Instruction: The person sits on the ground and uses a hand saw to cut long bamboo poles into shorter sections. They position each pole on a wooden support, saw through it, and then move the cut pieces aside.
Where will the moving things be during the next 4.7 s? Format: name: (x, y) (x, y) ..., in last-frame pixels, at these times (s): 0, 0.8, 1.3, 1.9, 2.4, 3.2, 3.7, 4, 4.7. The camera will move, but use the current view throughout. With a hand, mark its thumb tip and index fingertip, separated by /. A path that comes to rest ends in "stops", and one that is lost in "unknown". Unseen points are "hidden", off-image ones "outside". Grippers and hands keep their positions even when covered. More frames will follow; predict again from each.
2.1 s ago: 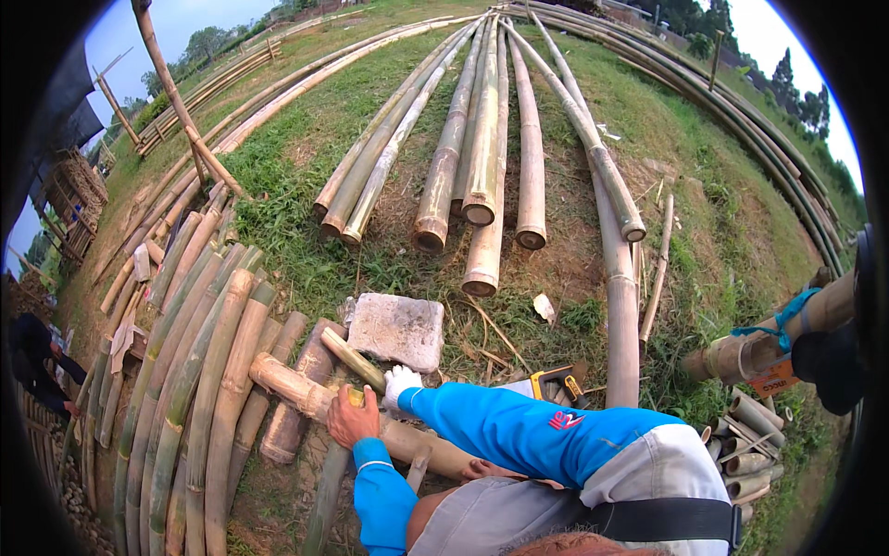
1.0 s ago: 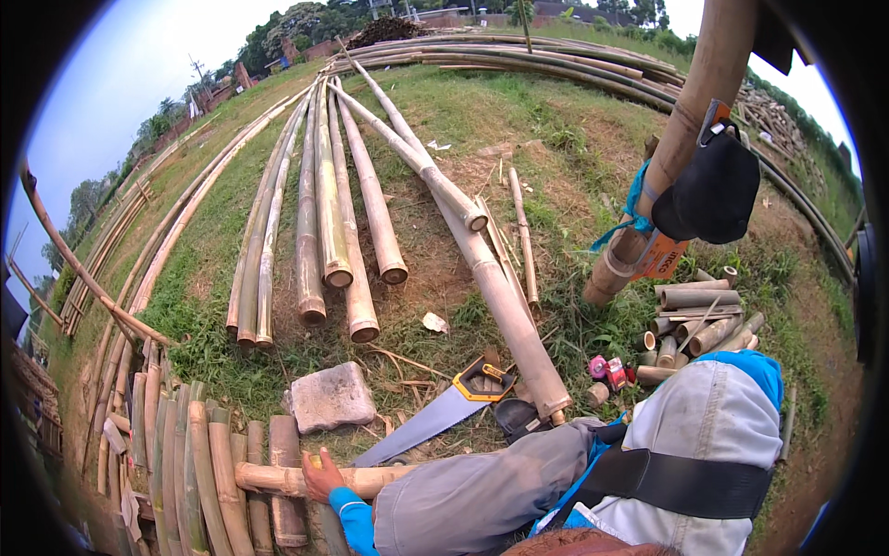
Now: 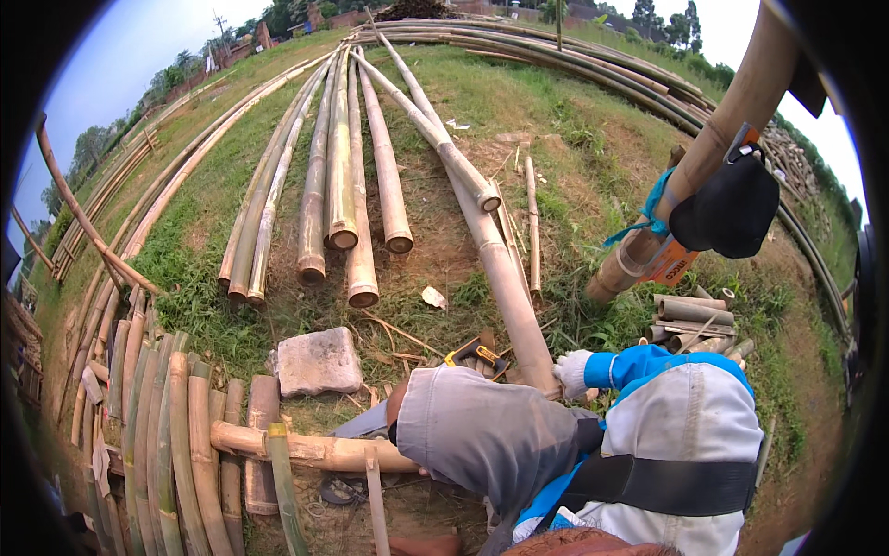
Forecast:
long green bamboo pole: (286, 500) (248, 428) (280, 390) (267, 398) (277, 377) (300, 323) (282, 379) (285, 383) (286, 408)
long pale bamboo strip: (376, 507) (376, 507) (376, 507) (376, 507) (376, 507) (376, 507) (376, 507) outside outside
left hand: outside (290, 543)/(263, 532) (276, 460)/(247, 442) outside (311, 535)/(287, 522) (328, 493)/(293, 469) (310, 499)/(268, 480) (312, 526)/(278, 514) outside
right hand: (568, 395)/(561, 374) (414, 393)/(400, 382) (294, 485)/(293, 486) (267, 350)/(267, 345) (338, 461)/(334, 455) (288, 409)/(293, 413) (299, 394)/(295, 383) (406, 526)/(379, 524) (366, 489)/(338, 506)

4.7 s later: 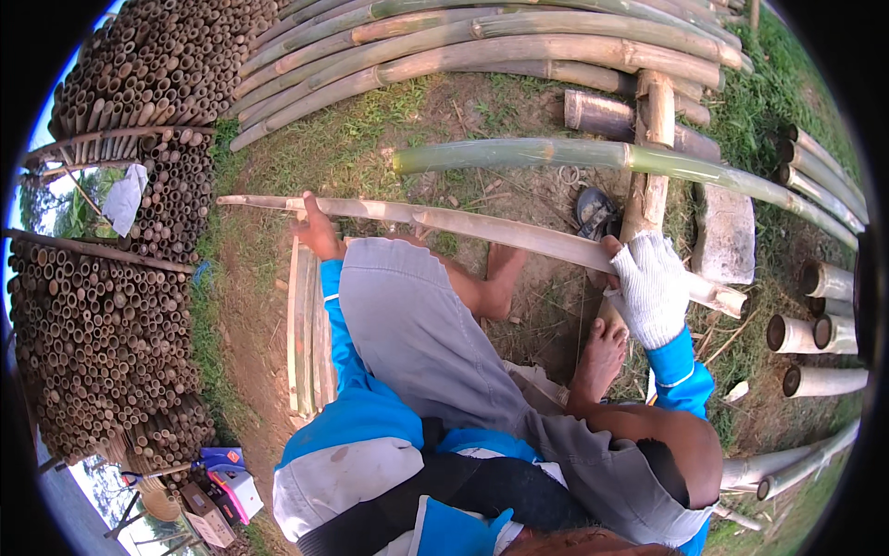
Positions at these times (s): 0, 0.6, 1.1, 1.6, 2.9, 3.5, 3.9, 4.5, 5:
long pale bamboo strip: (451, 221) (299, 63) outside (832, 185) (768, 229) (691, 161) (704, 165) (706, 171) (716, 165)
left hand: (302, 192)/(291, 211) (302, 57)/(311, 33) unknown
right hand: (617, 281)/(608, 243) (612, 288)/(618, 270) (526, 243)/(535, 226) (517, 211)/(520, 190) (565, 211)/(571, 197) (657, 192)/(675, 172) (642, 175)/(641, 140) (630, 182)/(627, 144) (667, 176)/(665, 153)

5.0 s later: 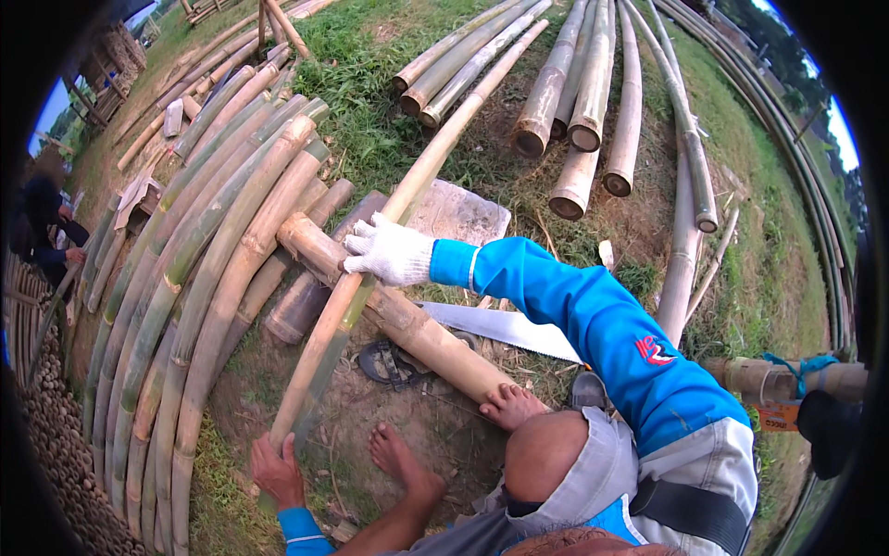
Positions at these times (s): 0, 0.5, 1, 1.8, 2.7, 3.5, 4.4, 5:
long pale bamboo strip: (381, 227) (414, 207) (424, 202) (421, 194) (458, 185) (449, 190) (387, 272) (361, 289)
hand saw with yellow and black handle: (521, 331) (521, 331) (521, 331) (521, 331) (552, 342) (534, 335) (760, 140) (366, 536)
left hand: (291, 436)/(269, 436) (305, 464)/(264, 443) (301, 456)/(267, 438) (329, 376)/(301, 357) (301, 373)/(290, 357) (299, 371)/(291, 355) (314, 363)/(304, 362) (294, 370)/(294, 363)
right hand: (375, 278)/(353, 271) (365, 305)/(340, 297) (354, 288)/(339, 286) (423, 189)/(408, 181) (562, 343)/(570, 319) (582, 329)/(608, 315) (819, 393)/(834, 341) (477, 515)/(458, 498)

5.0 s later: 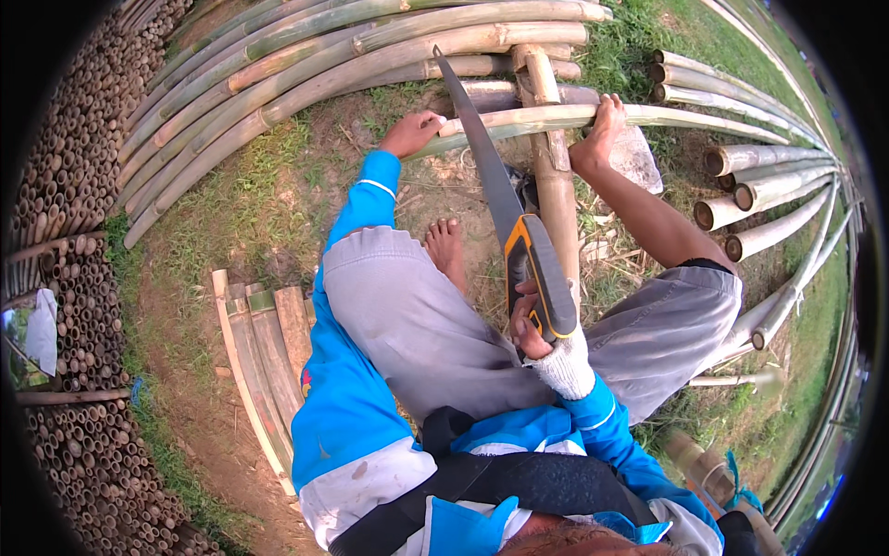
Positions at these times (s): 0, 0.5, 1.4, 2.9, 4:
long pale bamboo strip: (572, 111) (576, 108) (576, 108) (687, 150) (744, 196)
hand saw with yellow and black handle: (503, 202) (478, 225) (549, 222) (748, 211) (708, 243)
left hand: (441, 124)/(439, 123) (415, 159)/(406, 136) (418, 152)/(408, 127) (540, 195)/(524, 189) (644, 185)/(648, 160)
right hand: (536, 305)/(522, 287) (517, 296)/(484, 298) (508, 297)/(514, 258) (605, 315)/(635, 296) (659, 308)/(637, 307)

